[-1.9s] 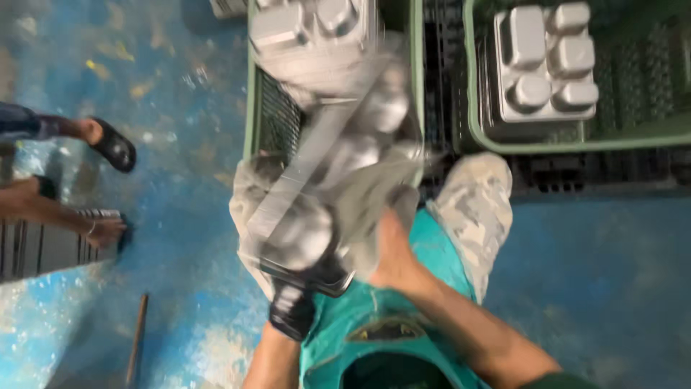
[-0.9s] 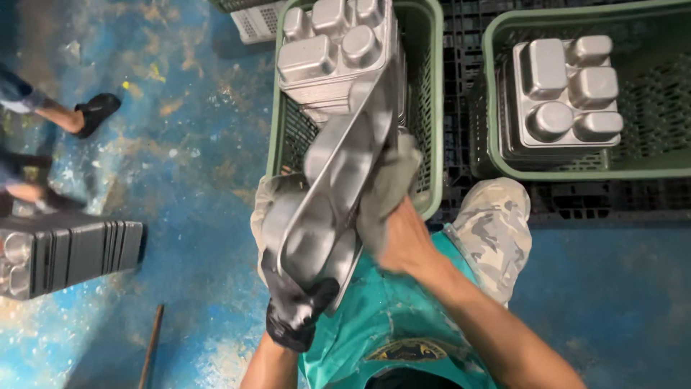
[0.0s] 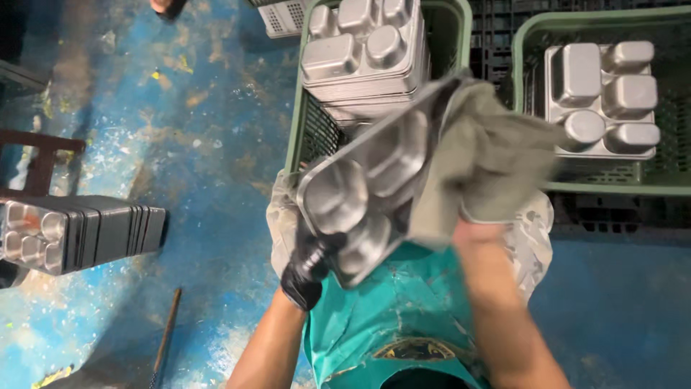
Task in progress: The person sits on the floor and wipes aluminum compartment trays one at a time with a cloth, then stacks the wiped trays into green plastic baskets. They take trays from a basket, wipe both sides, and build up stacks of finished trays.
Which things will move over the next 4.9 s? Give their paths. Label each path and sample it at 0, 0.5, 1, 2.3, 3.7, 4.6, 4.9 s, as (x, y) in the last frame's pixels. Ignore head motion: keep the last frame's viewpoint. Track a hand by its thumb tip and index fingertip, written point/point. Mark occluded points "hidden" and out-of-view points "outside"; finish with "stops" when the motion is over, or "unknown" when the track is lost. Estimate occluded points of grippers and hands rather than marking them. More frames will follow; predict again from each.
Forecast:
grey-green wiping cloth: (486, 157) (430, 135) (369, 160) (345, 241) (478, 162) (450, 151) (517, 165)
aluminum compartment tray: (378, 178) (359, 189) (302, 182) (328, 138) (435, 171) (390, 107) (458, 154)
left hand: (345, 244)/(326, 182) (350, 259)/(336, 184) (252, 245)/(252, 228) (267, 190)/(248, 149) (390, 267)/(386, 256) (361, 170)/(377, 166) (391, 255)/(384, 248)
right hand: (428, 187)/(437, 158) (387, 177)/(388, 148) (338, 223)/(339, 203) (352, 244)/(340, 222) (447, 165)/(455, 148) (372, 227)/(382, 193) (455, 150)/(471, 120)

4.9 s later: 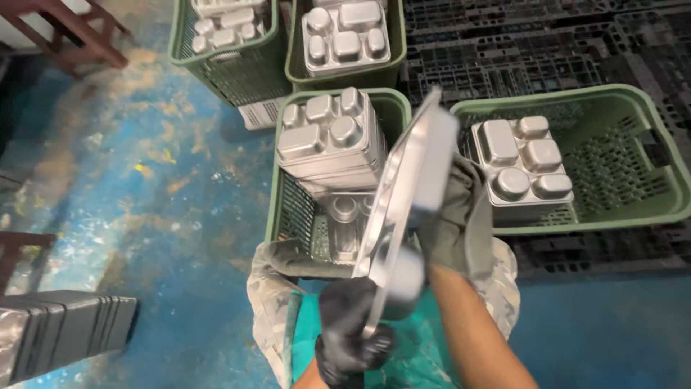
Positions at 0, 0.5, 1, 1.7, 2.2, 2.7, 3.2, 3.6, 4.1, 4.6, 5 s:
grey-green wiping cloth: (459, 216) (390, 224) (386, 246) (510, 167) (591, 169) (532, 141) (559, 144) (552, 139) (593, 184) (545, 194) (433, 320)
aluminum compartment tray: (408, 211) (339, 207) (367, 220) (453, 198) (493, 187) (529, 179) stops
aluminum compartment tray: (351, 225) (351, 225) (351, 225) (351, 225) (351, 225) (351, 225) (351, 225) (351, 225) (351, 225) (351, 225) (368, 234)
left hand: (366, 302)/(360, 299) (311, 303)/(318, 286) (348, 260)/(341, 277) (417, 243)/(416, 250) (460, 213)/(463, 215) (513, 217)/(512, 201) (517, 227)/(527, 206) (510, 230)/(522, 200) (457, 233)/(455, 202) (327, 246)/(323, 231) (361, 212)/(363, 207)
right hand: (409, 209)/(418, 185) (359, 250)/(356, 223) (371, 254)/(369, 240) (475, 198)/(479, 192) (557, 166)/(554, 158) (509, 144)/(539, 140) (559, 143)/(559, 140) (525, 169)/(526, 166) (598, 189)/(591, 187) (568, 187)/(561, 178) (454, 298)/(439, 297)

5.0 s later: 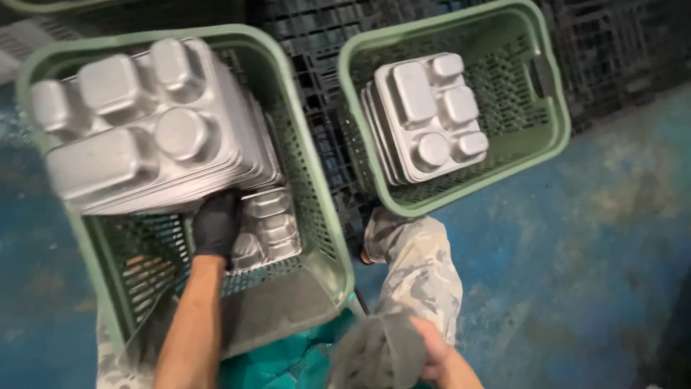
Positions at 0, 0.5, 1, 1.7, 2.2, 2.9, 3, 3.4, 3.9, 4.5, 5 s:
grey-green wiping cloth: (378, 351) (386, 338) (457, 350) outside outside outside outside outside (313, 349) outside outside
aluminum compartment tray: (259, 229) (250, 234) (256, 372) outside outside outside (103, 361) (177, 335) outside outside outside
left hand: (241, 203)/(241, 194) (248, 251)/(239, 234) outside outside outside outside outside outside outside outside outside
right hand: (398, 326)/(372, 307) (389, 352)/(361, 313) (464, 363)/(441, 300) outside/(472, 331) outside outside outside outside/(368, 364) outside/(275, 370) outside outside

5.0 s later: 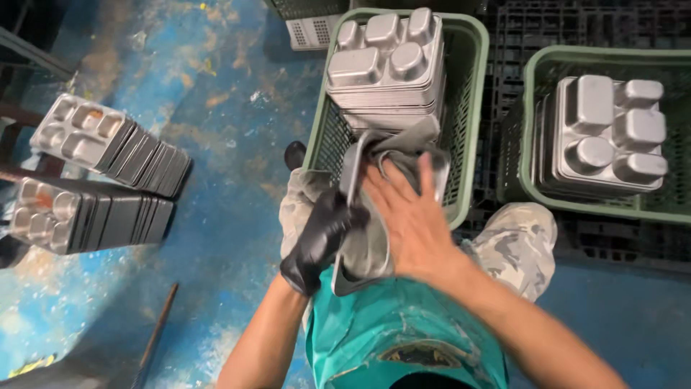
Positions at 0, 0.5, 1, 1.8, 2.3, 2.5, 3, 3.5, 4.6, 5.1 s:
grey-green wiping cloth: (387, 189) (468, 196) (522, 111) (491, 180) (479, 198) (562, 150) (485, 167) (434, 212) outside (611, 99)
aluminum compartment tray: (378, 211) (409, 203) (440, 183) (468, 144) (467, 139) (476, 109) (484, 137) (468, 132) (596, 118) (607, 138)
left hand: (356, 212)/(359, 203) (386, 184)/(390, 167) (402, 209)/(400, 228) (398, 243)/(401, 228) (446, 201)/(432, 206) (410, 156)/(425, 157) (403, 230)/(391, 189) (414, 207)/(395, 193) (557, 133)/(572, 137) (415, 164)/(412, 159)
right hand: (374, 244)/(367, 193) (456, 180)/(458, 163) (513, 125)/(509, 98) (454, 156)/(464, 134) (435, 193)/(452, 162) (438, 194)/(531, 157) (470, 154)/(483, 136) (430, 206)/(427, 200) outside (592, 117)/(590, 98)

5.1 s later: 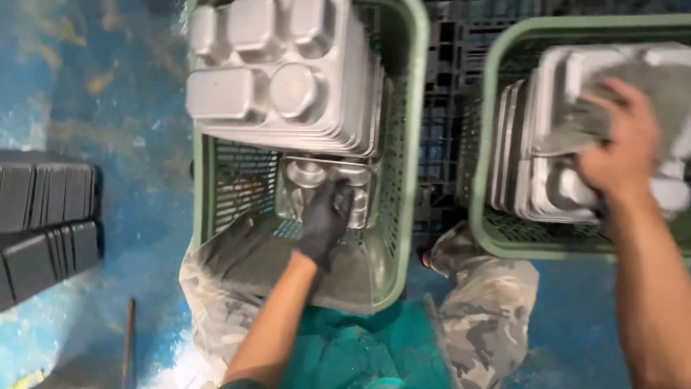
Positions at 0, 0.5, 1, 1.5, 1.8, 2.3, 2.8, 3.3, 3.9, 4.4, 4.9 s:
grey-green wiping cloth: (621, 108) (598, 292) (520, 372) outside outside (309, 324) outside outside outside outside outside
aluminum compartment tray: (327, 191) (333, 205) (285, 274) (271, 318) (252, 357) outside (223, 322) outside (234, 361) outside outside
left hand: (350, 196)/(347, 184) (331, 191)/(327, 188) (205, 299)/(205, 276) (233, 381)/(227, 352) (242, 380)/(252, 348) outside outside/(223, 347) outside outside/(214, 344) outside/(184, 335) outside/(112, 381)
right hand: (588, 133)/(590, 102) (648, 306)/(624, 294) outside/(599, 366) outside outside/(493, 361) (264, 354)/(264, 324) outside outside/(310, 371) outside outside outside

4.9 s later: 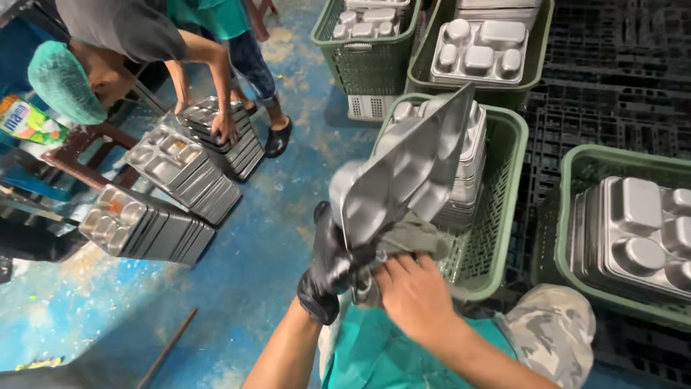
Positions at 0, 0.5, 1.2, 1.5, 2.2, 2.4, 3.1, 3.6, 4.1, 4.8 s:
grey-green wiping cloth: (402, 246) (399, 279) (505, 198) (593, 185) (561, 318) (541, 284) (518, 275) (463, 293) (496, 236) (451, 248)
aluminum compartment tray: (405, 178) (384, 213) (448, 221) (473, 236) (482, 236) (469, 253) (488, 234) (488, 210) (479, 176) (430, 194)
left hand: (374, 246)/(364, 195) (360, 213)/(355, 204) (397, 250)/(407, 267) (460, 336)/(463, 327) (440, 336)/(431, 328) (466, 318)/(439, 317) (414, 277)/(414, 284) (396, 287)/(398, 293) (423, 223)/(430, 242) (372, 222)/(396, 223)
right hand: (375, 305)/(375, 270) (403, 293)/(419, 265) (476, 209)/(491, 185) (523, 176)/(521, 170) (486, 287)/(488, 275) (497, 291)/(508, 272) (486, 303)/(510, 258) (466, 276)/(458, 266) (456, 267)/(484, 236) (433, 271)/(444, 221)

